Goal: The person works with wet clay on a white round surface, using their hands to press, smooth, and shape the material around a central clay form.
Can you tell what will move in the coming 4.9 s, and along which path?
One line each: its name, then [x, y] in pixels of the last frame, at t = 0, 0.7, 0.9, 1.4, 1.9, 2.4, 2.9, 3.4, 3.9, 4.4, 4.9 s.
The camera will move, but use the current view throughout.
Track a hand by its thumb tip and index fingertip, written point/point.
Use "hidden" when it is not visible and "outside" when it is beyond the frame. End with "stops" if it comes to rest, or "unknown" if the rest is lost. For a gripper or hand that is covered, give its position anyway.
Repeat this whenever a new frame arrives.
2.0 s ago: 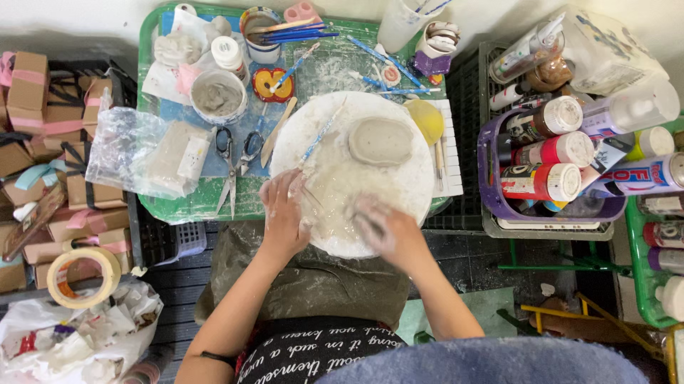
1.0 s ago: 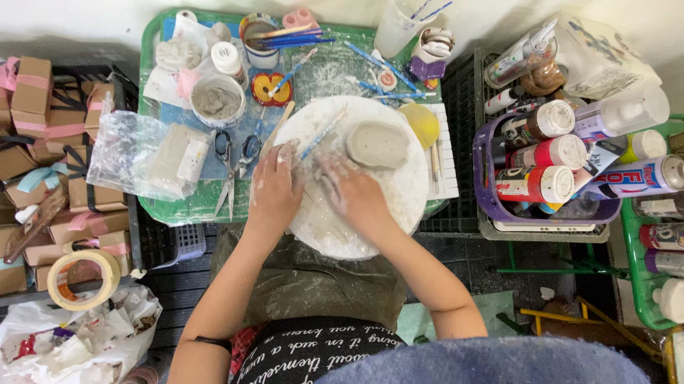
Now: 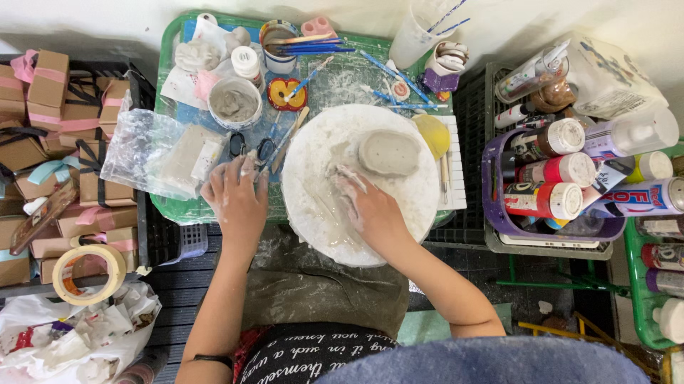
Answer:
lump of wet clay: [342, 183] [335, 185] [351, 219] [377, 228] [397, 207] [404, 206] [405, 201] [403, 193] stops
oval clay dish: [389, 154] [380, 141] stops
left hand: [265, 176]/[251, 158] [309, 195]/[307, 163] [306, 194]/[304, 161] [306, 195]/[301, 164] [306, 194]/[303, 164] [308, 191]/[304, 162] [298, 211]/[291, 178] [301, 276]/[306, 253] [301, 269]/[313, 260] [284, 296]/[294, 287] [270, 258]/[281, 253]
right hand: [345, 205]/[342, 180] [336, 197]/[328, 172] [353, 234]/[340, 212] [367, 229]/[363, 224] [391, 206]/[389, 198] [400, 206]/[398, 199] [400, 210]/[400, 202] [427, 239]/[431, 230] [399, 280]/[394, 271] [377, 279]/[367, 278] [419, 274]/[401, 271]

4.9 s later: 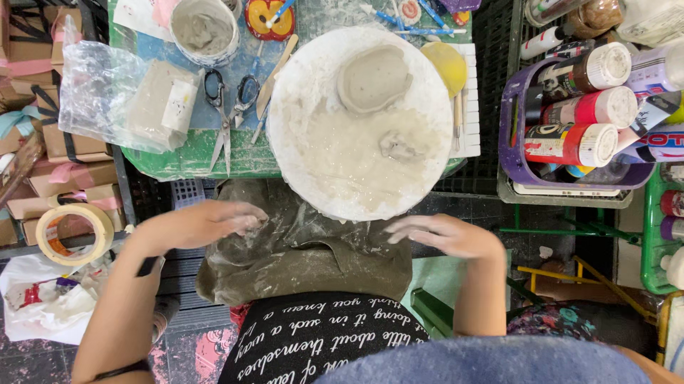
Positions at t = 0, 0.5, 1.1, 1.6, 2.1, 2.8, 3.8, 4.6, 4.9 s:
lump of wet clay: [399, 147] [387, 159] [382, 154] [374, 161] [358, 165] [363, 146] [358, 140] [354, 152] [361, 153]
white round turntable: [359, 124] [359, 124] [356, 127] [359, 128] [356, 131] [351, 137] stops
oval clay dish: [373, 79] [373, 79] [373, 79] [382, 89] [388, 108] [399, 118] stops
left hand: [251, 223]/[265, 217] [298, 173]/[287, 141] [294, 222]/[288, 206] [296, 213]/[296, 207] [273, 216]/[272, 206] [353, 162]/[348, 155] [349, 173]/[339, 127] [346, 130]/[347, 153] [374, 158]/[362, 138]
right hand: [412, 236]/[393, 232] [375, 169]/[370, 162] [378, 159]/[372, 150] [366, 167]/[360, 155] [347, 184]/[344, 156] [382, 146]/[365, 130] [362, 163]/[361, 139] [379, 158]/[359, 132] [386, 146]/[363, 157]

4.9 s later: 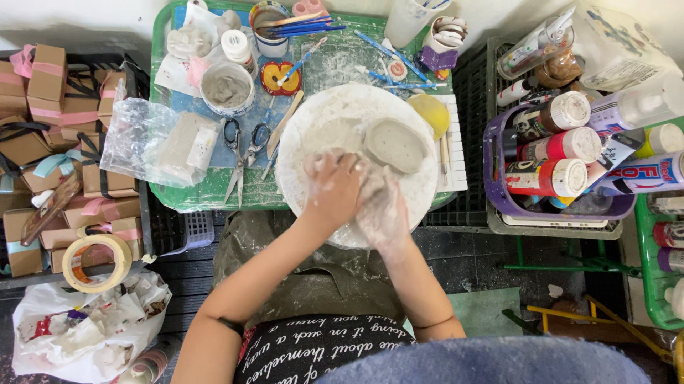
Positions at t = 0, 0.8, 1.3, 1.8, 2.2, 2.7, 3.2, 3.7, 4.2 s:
lump of wet clay: [363, 181] [379, 193] [357, 186] [352, 190] [376, 177] [343, 193] [331, 180] [330, 183] [352, 193]
left hand: [374, 184]/[363, 166] [341, 212]/[344, 194] [351, 204]/[332, 189] [350, 207]/[334, 197] [328, 206]/[316, 174] [321, 218]/[319, 183] [316, 203]/[319, 183] [313, 200]/[317, 187] [352, 192]/[355, 184]
right hand: [384, 173]/[364, 182] [402, 163]/[386, 177] [354, 195]/[350, 182] [355, 191]/[347, 188] [375, 195]/[372, 166] [339, 216]/[355, 167] [342, 194]/[344, 162] [343, 192]/[341, 172] [349, 200]/[350, 172]

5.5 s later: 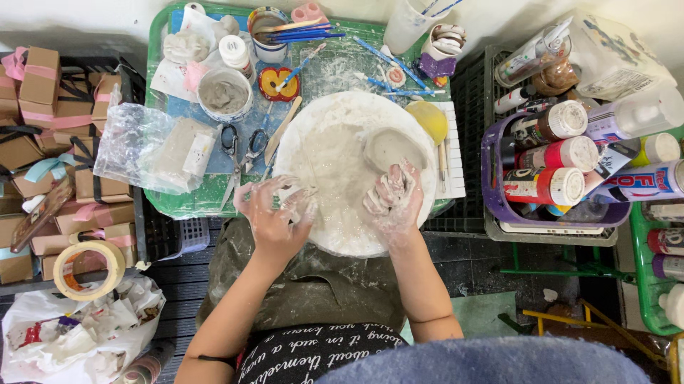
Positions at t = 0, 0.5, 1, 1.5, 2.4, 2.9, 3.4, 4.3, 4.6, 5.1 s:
lump of wet clay: [389, 192] [358, 167] [343, 185] [348, 188] [339, 182] [348, 178] [341, 183] [346, 179] stops
left hand: [313, 205]/[308, 194] [325, 210]/[318, 189] [337, 205]/[326, 179] [351, 204]/[334, 190] [334, 191]/[329, 160] [336, 190]/[346, 172] [348, 193]/[338, 164] [338, 192]/[337, 173] stops
right hand: [409, 160]/[401, 189] [362, 182]/[361, 147] [351, 199]/[346, 171] [353, 190]/[343, 175] [352, 200]/[347, 182] [358, 186]/[350, 165] [357, 178]/[343, 169] [353, 191]/[352, 167] [357, 189]/[355, 169] [357, 188]/[353, 173]

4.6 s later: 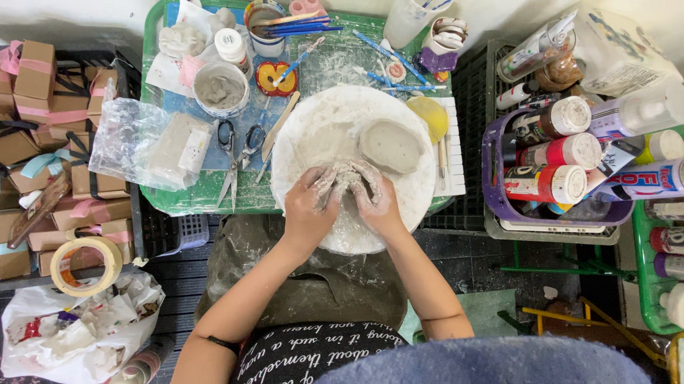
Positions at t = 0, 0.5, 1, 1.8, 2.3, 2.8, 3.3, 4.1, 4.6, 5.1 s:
lump of wet clay: [344, 178] [345, 179] [337, 177] [344, 178] [346, 180] [339, 177] [344, 177] [332, 189] [338, 190] [339, 188]
left hand: [334, 191]/[332, 174] [333, 188]/[333, 173] [321, 184]/[323, 166] [324, 196]/[323, 185] [335, 198]/[336, 186] [316, 184]/[327, 180] [328, 203]/[323, 200] [330, 208]/[320, 172] [329, 202]/[337, 181] [326, 196]/[332, 180]
right hand: [354, 185]/[351, 165] [354, 185]/[350, 170] [344, 197]/[344, 160] [348, 189]/[345, 164] [354, 179]/[350, 172] [346, 193]/[351, 160] [348, 187]/[349, 165] [342, 193]/[340, 182] [343, 198]/[337, 181] [346, 193]/[336, 176]

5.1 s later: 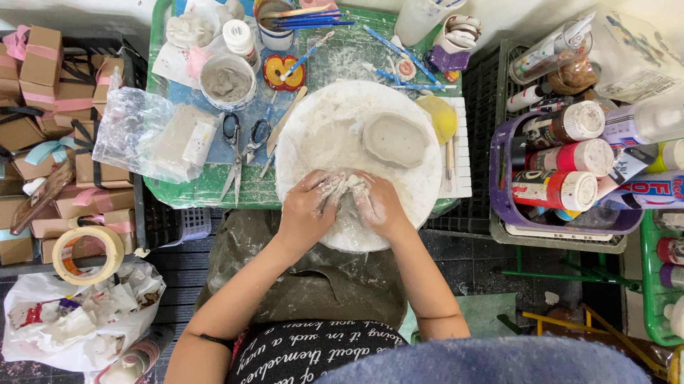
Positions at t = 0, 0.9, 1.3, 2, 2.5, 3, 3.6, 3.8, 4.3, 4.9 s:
lump of wet clay: [346, 187] [332, 184] [345, 177] [349, 186] [344, 188] [346, 193] [376, 182] [381, 187] [403, 189] [421, 190]
oval clay dish: [394, 141] [394, 141] [394, 141] [394, 141] [394, 141] [394, 141] [394, 141] [394, 141] [394, 141] [382, 130]
left hand: [333, 194]/[341, 178] [316, 177]/[319, 167] [336, 204]/[327, 179] [340, 208]/[335, 187] [337, 196]/[338, 185] [332, 198]/[331, 197] [309, 200]/[299, 181] [281, 198]/[277, 168] [284, 199]/[282, 172] [309, 196]/[310, 164]
right hand: [354, 192]/[344, 174] [358, 207]/[356, 169] [363, 195]/[361, 165] [351, 189]/[351, 184] [357, 184]/[350, 184] [333, 210]/[349, 171] [363, 183]/[373, 161] [381, 180]/[375, 176] [412, 181]/[397, 182] [442, 174]/[423, 176]

